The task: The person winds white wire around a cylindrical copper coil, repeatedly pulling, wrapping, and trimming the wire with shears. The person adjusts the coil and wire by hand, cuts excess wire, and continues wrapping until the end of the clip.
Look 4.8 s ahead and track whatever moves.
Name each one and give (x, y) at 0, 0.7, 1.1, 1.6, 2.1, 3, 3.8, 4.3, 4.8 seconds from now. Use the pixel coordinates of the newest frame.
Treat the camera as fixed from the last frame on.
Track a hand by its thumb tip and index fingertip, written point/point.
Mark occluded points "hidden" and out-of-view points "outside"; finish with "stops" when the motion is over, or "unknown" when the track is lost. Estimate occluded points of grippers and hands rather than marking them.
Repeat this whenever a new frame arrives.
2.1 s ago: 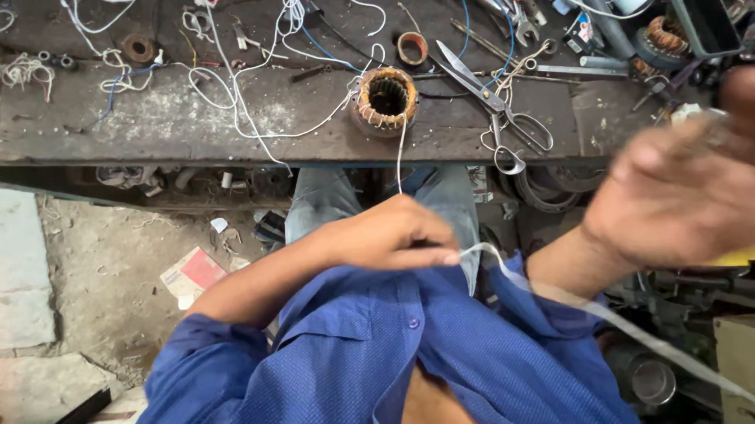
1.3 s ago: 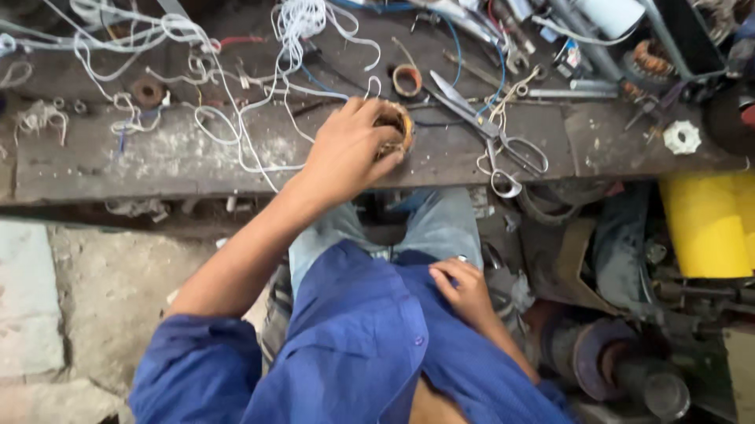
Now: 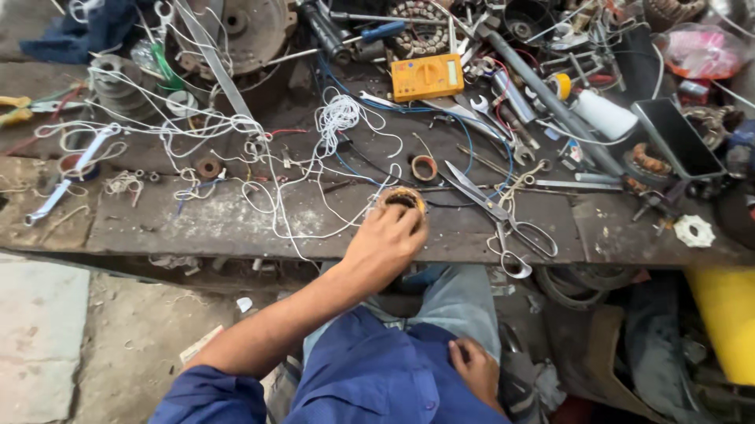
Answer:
left hand: (412, 240)/(420, 221) (415, 238)/(416, 225) (398, 408)/(426, 398) (383, 351)/(394, 259) (412, 235)/(392, 162) (409, 239)/(392, 163) (404, 240)/(393, 169) (402, 244)/(394, 170) (407, 246)/(389, 169)
right hand: (450, 341)/(456, 342) (448, 268)/(451, 270) (448, 224)/(452, 226) (453, 223)/(456, 227) (459, 230)/(462, 228) (447, 222)/(451, 223) (438, 221)/(444, 207) (416, 227)/(418, 214) (419, 227)/(423, 219)

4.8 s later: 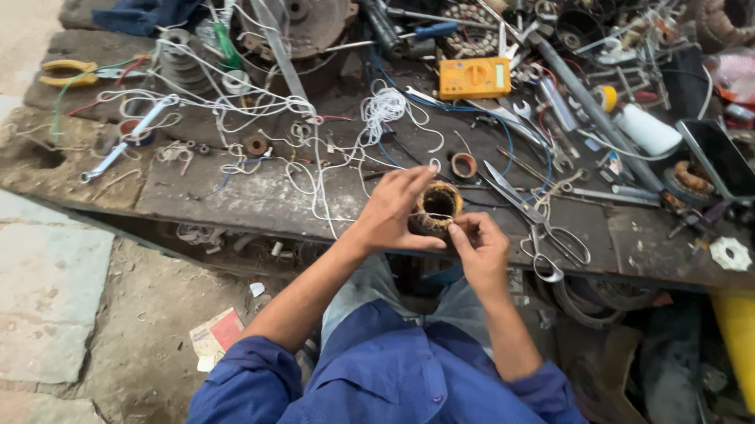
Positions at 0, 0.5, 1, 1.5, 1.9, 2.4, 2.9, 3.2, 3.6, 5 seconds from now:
large metal shears: (532, 214) (532, 214) (532, 214) (532, 214) (532, 214) (532, 214) (532, 214) (531, 232) (543, 249) (467, 289)
left hand: (440, 245)/(432, 166) (445, 244)/(447, 171) (438, 242)/(442, 178) stops
right hand: (451, 227)/(456, 220) (458, 229)/(462, 228) (454, 229)/(458, 221) (456, 231)/(461, 228) (456, 231)/(462, 229) (470, 233)/(475, 232) (542, 273)/(557, 252) (524, 283)/(543, 277) (522, 300)/(542, 296) (511, 343)/(467, 335)

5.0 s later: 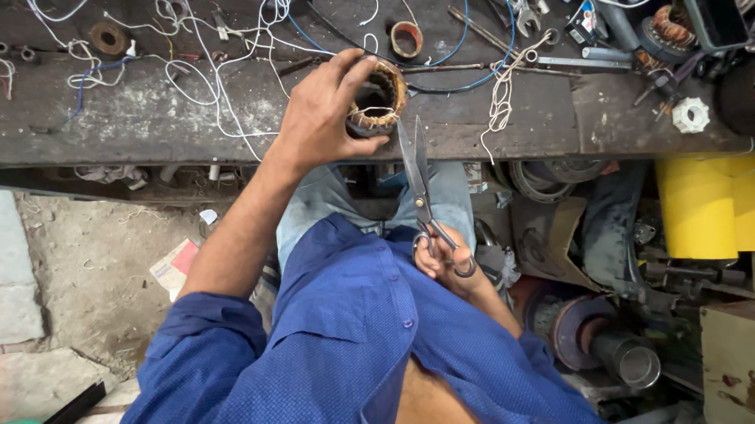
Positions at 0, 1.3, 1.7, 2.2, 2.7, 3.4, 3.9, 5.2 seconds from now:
cylindrical copper coil: (375, 98) (352, 75) (345, 86) (351, 87) (352, 85) (359, 83) (344, 108) (370, 113)
large metal shears: (421, 203) (593, 30) (570, 25) (573, 27) (565, 20) (552, 17) (542, 19) (511, 39)
left hand: (380, 139)/(372, 59) (380, 119)/(377, 104) (373, 126)/(378, 93) (377, 128)/(377, 104) (384, 129)/(379, 113) (383, 127)/(382, 109) (360, 389)/(385, 368) (388, 153)/(375, 72)
right hand: (471, 253)/(426, 244) (541, 96)/(545, 85) (527, 109)/(534, 86) (525, 95)/(536, 84) (516, 89)/(532, 80) (512, 86)/(530, 75) (505, 89)/(525, 77) (516, 95)/(532, 65)

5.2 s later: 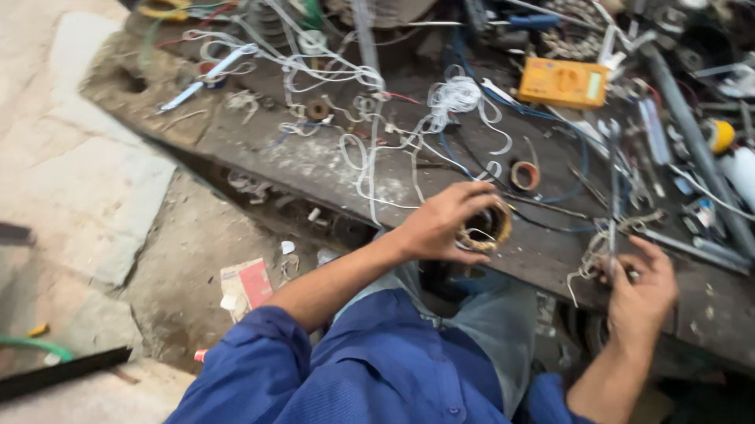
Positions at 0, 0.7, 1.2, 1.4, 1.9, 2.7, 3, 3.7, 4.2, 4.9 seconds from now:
cylindrical copper coil: (483, 224) (490, 215) (497, 217) (497, 218) (494, 221) (490, 219) (490, 219) (493, 218) stops
large metal shears: (615, 212) (618, 215) (596, 213) stops
left hand: (482, 259)/(496, 198) (488, 240)/(502, 194) (489, 248)/(513, 202) (490, 247)/(513, 202) (483, 247)/(509, 205) (226, 42)/outside (244, 113)/(215, 32) (492, 254)/(504, 239) (489, 257)/(490, 245) (500, 251)/(504, 230)
right hand: (608, 258)/(629, 239) (608, 268)/(634, 261) (617, 260)/(626, 265) (623, 265)/(632, 270) (520, 250)/(531, 246) (499, 251)/(520, 228) (500, 250)/(519, 229) (520, 245)/(522, 239) stops

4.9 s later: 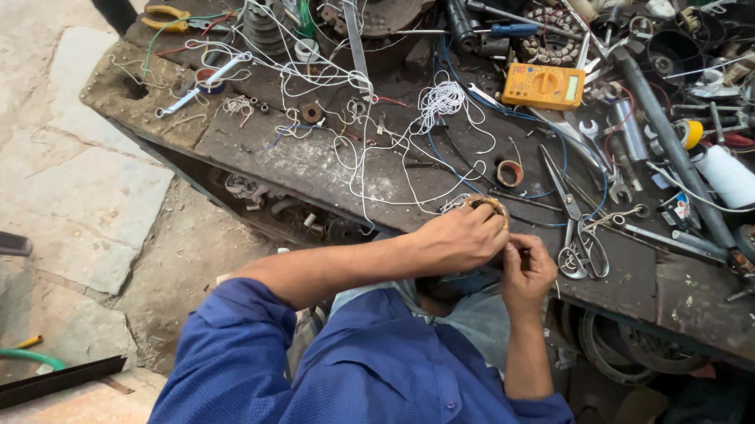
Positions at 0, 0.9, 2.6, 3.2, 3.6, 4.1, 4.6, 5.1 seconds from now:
cylindrical copper coil: (487, 217) (486, 213) (486, 213) (486, 213) (486, 213) (484, 218) (489, 233) (491, 236)
white binding wire: hidden (483, 227) (488, 217) (487, 225) (487, 225) (487, 225) (487, 225) (520, 233)
left hand: (490, 247)/(494, 226) (444, 205)/(397, 135) (119, 36)/(27, 31) (318, 118)/(256, 72) (461, 237)/(456, 170) (475, 261)/(480, 186) (477, 269)/(485, 204) (483, 268)/(480, 207)
right hand: (509, 243)/(509, 239) (509, 241)/(511, 236) (506, 241)/(509, 238) (658, 218)/(690, 202) (577, 245)/(572, 226) (533, 243)/(533, 232) (515, 263)/(524, 248) (487, 259)/(503, 252)

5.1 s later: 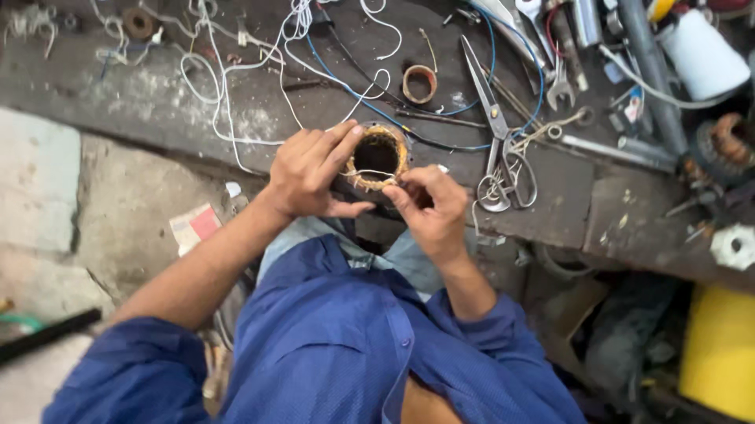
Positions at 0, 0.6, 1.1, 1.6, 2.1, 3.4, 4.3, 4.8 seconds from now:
cylindrical copper coil: (375, 159) (379, 151) (372, 173) (355, 178) (354, 171) (374, 183) stops
white binding wire: (374, 173) (377, 182) (369, 189) (371, 180) (382, 171) stops
left hand: (380, 196)/(362, 116) (375, 195)/(363, 119) (366, 214)/(359, 140) (358, 228)/(353, 138) (358, 216)/(343, 126) outside (270, 165)/(265, 55) (321, 306)/(316, 256)
right hand: (384, 184)/(403, 173) (393, 187)/(403, 178) (406, 187)/(422, 179) (407, 188)/(427, 174) (702, 354)/outside (449, 8)/outside (421, 220)/(551, 118) (378, 282)/(388, 196)

